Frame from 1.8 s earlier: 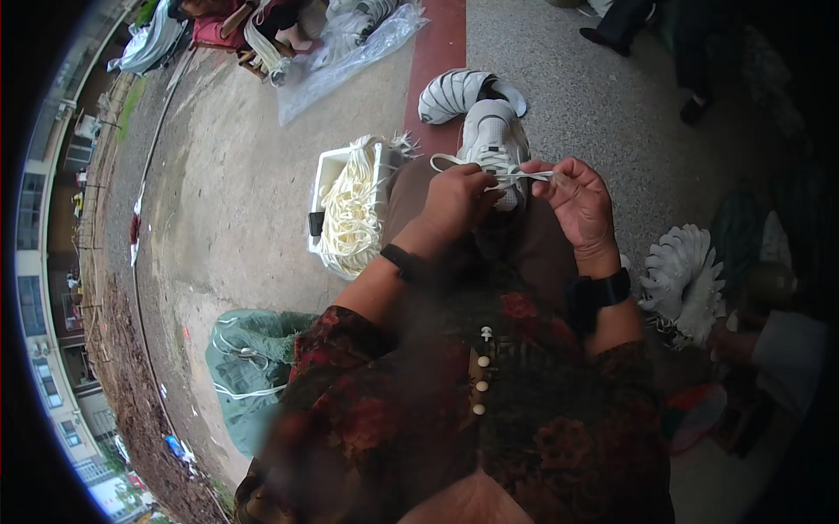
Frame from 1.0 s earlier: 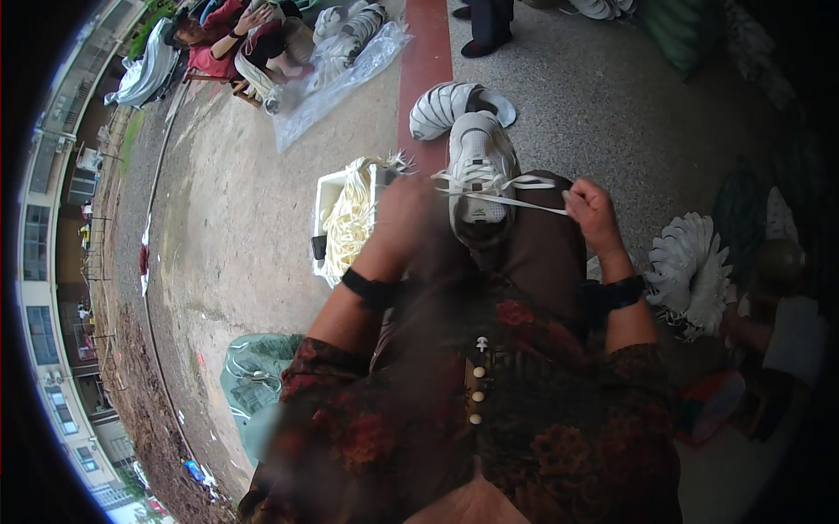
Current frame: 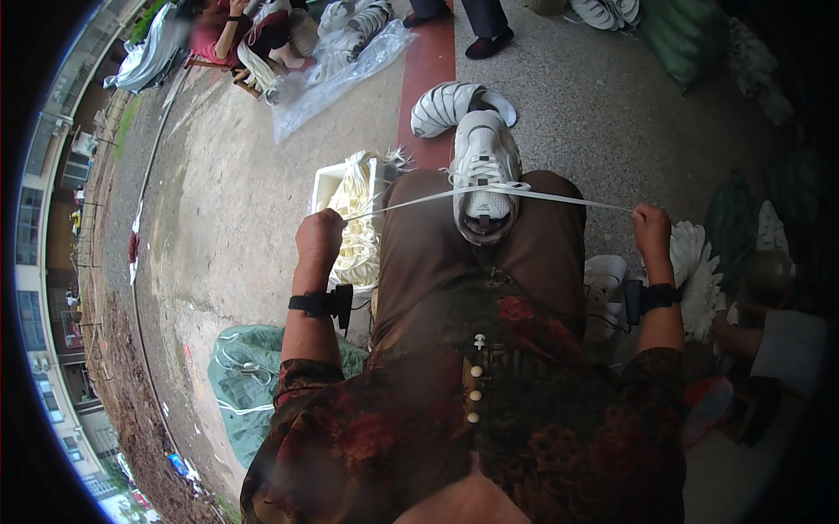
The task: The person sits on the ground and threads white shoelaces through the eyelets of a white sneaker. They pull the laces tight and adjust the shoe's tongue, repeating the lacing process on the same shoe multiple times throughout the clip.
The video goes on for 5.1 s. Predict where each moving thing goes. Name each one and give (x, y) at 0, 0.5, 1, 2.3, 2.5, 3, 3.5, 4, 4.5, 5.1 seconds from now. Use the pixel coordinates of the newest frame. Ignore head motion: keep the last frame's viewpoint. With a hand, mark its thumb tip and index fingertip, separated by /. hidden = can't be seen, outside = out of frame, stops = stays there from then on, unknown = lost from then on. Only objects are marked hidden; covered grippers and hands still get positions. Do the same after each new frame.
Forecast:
stack of laced white sneaker uppers: (485, 173) (482, 167) (489, 156) (480, 166) (479, 160) (481, 158) (488, 155) (491, 153) (486, 163) (483, 164)
left hand: (344, 224)/(336, 225) (465, 225)/(460, 230) (492, 210)/(484, 213) (420, 183)/(422, 189) (444, 191)/(445, 194) (458, 191)/(456, 187) (459, 196)/(454, 196) (454, 197)/(452, 192) (464, 198)/(459, 192) (446, 180)/(448, 185)
right hand: (633, 214)/(635, 214) (520, 190)/(523, 194) (502, 188)/(506, 189) (474, 214)/(479, 213) (476, 206)/(470, 202) (475, 210)/(469, 203) (467, 202)/(461, 190) (468, 214)/(466, 216) (518, 225)/(522, 229) (491, 237)/(489, 234)

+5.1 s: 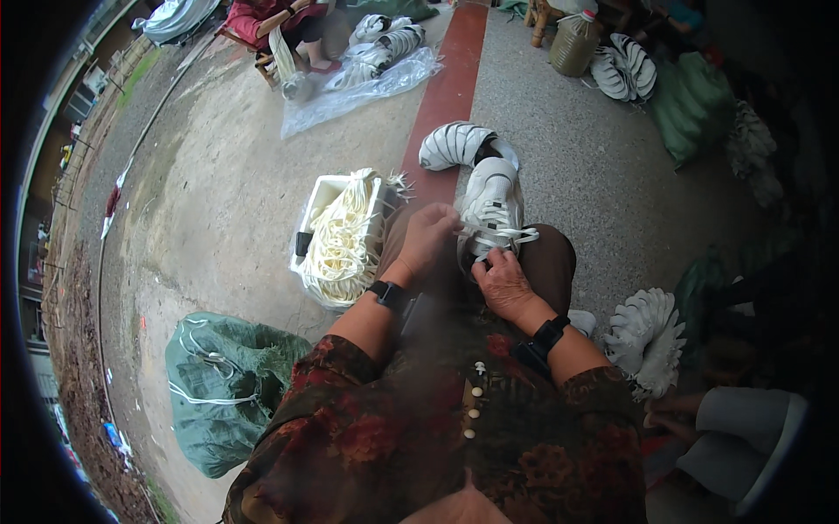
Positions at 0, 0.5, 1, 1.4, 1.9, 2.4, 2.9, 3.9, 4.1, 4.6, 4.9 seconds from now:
stack of laced white sneaker uppers: (492, 207) (510, 211) (495, 218) (507, 207) (491, 204) (493, 205) (566, 195) (564, 291) (565, 290) (580, 287) (580, 287)
white shoelace: (498, 232) (501, 227) (503, 222) (504, 212) (504, 200) (500, 212) (535, 249) (572, 293) (572, 296) hidden hidden
left hand: (457, 215)/(458, 220) (437, 207)/(442, 212) (452, 220)/(453, 224) (445, 218)/(447, 223) (449, 201)/(461, 209) (463, 239)/(467, 222) (530, 200)/(528, 182) (498, 232)/(502, 220) (499, 233)/(502, 221) (579, 246)/(583, 225) (636, 290)/(660, 271)
right hand: (485, 276)/(484, 273) (531, 256)/(538, 242) (493, 279)/(485, 275) (521, 255)/(531, 238) (471, 252)/(481, 239) (461, 264)/(468, 244) (562, 243)/(579, 232) (544, 306)/(544, 307) (544, 306)/(544, 309) (577, 254)/(584, 252) (558, 250)/(574, 238)

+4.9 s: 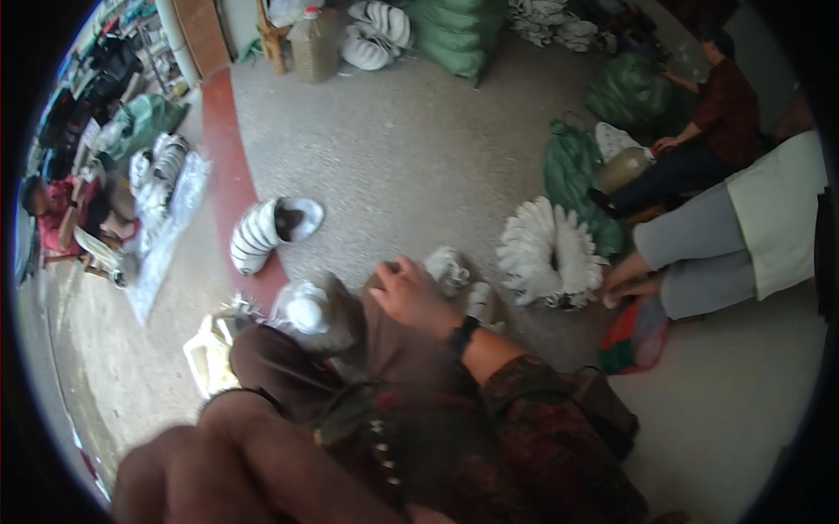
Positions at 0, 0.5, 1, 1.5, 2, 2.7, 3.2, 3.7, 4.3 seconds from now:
stack of unlaced white sneaker uppers: (282, 220) (282, 220) (282, 220) (282, 220) (282, 220) (281, 221) (310, 252) (325, 258) (336, 235)
left hand: outside outside outside (164, 319)/(171, 298) (238, 263)/(232, 261) (281, 226)/(252, 218) (292, 257)/(278, 237) (300, 261)/(287, 240) (292, 237)/(284, 226)
right hand: (377, 296)/(384, 273) (378, 297)/(384, 270) (381, 296)/(386, 268) (342, 262)/(343, 244) (312, 277)/(307, 267) (319, 285)/(311, 272) (316, 285)/(309, 272) (320, 287)/(310, 271) (311, 271)/(305, 249)

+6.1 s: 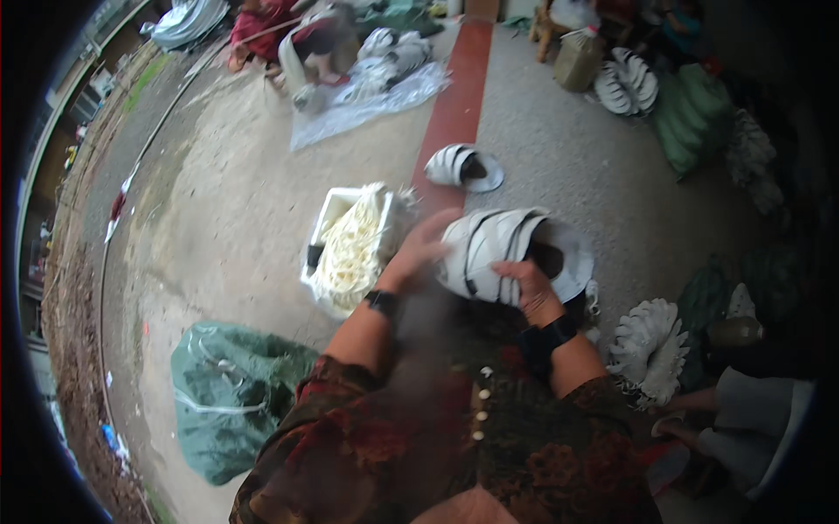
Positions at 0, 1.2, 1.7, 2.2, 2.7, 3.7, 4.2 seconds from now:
stack of unlaced white sneaker uppers: (511, 257) (502, 225) (487, 215) (497, 212) (504, 217) (503, 231) (503, 231)
left hand: (450, 252)/(456, 215) (510, 244)/(534, 215) (505, 278)/(512, 270) (490, 241)/(498, 217) (503, 256)/(516, 230) (371, 249)/(367, 232) (380, 216)/(373, 217)
right hand: (496, 268)/(483, 244) (491, 273)/(493, 259) (485, 226)/(506, 214) (504, 244)/(514, 220) (522, 262)/(530, 233) (564, 264)/(566, 251) (561, 265)/(561, 251)

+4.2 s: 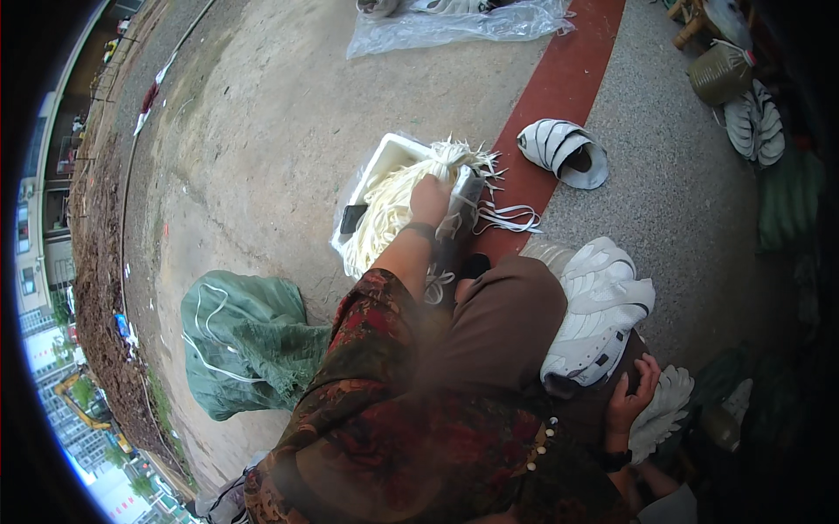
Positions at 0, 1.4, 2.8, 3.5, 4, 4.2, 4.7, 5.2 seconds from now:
stack of unlaced white sneaker uppers: (596, 314) (596, 314) (592, 314) (581, 306) (577, 302) (582, 305) (584, 306) (584, 315)
white shoelace: (435, 181) (536, 378) (563, 281) (587, 297) (589, 294) (599, 303) (600, 302) (600, 314)
left hand: (447, 187)/(437, 183) (504, 354)/(495, 355) (584, 312)/(581, 310) (578, 298)/(574, 291) (576, 288)/(574, 286) (588, 300)/(588, 296) (592, 301)/(591, 294) (576, 313)/(577, 305)
right hand: (628, 378)/(638, 363) (560, 409)/(558, 404) (598, 315)/(609, 315) (597, 299)/(607, 298) (596, 301)/(607, 301) (601, 313)/(611, 309) (608, 310)/(612, 309) (615, 326)/(620, 325)

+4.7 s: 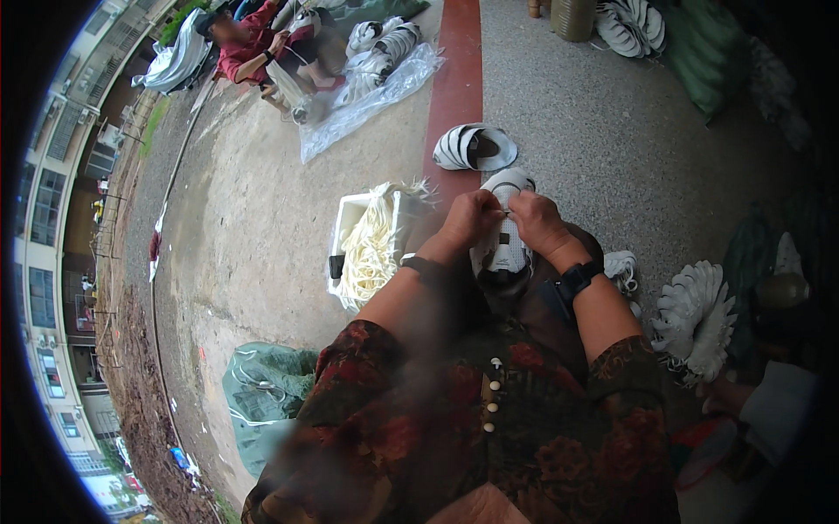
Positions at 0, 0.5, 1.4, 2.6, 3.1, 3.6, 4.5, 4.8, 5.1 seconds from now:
stack of unlaced white sneaker uppers: (505, 227) (505, 231) (513, 227) (509, 232) (498, 228) (496, 230) (506, 222) (506, 211) (507, 203)
white shoelace: (505, 211) (504, 216) (494, 216) (506, 217) (496, 215) (494, 215) (444, 223) stops
left hand: (498, 214)/(495, 210) (484, 225)/(483, 221) (277, 275)/(277, 275) (478, 220)/(480, 223) (477, 223)/(478, 228) (488, 224)/(488, 229) (495, 222)/(490, 222) (519, 232)/(509, 231) (514, 226)/(510, 227)
right hand: (516, 213)/(517, 209) (524, 218)/(528, 215) (777, 311)/(779, 310) (530, 211)/(538, 214) (513, 211)/(515, 206) (514, 203)/(517, 204) (525, 219)/(520, 215) stops

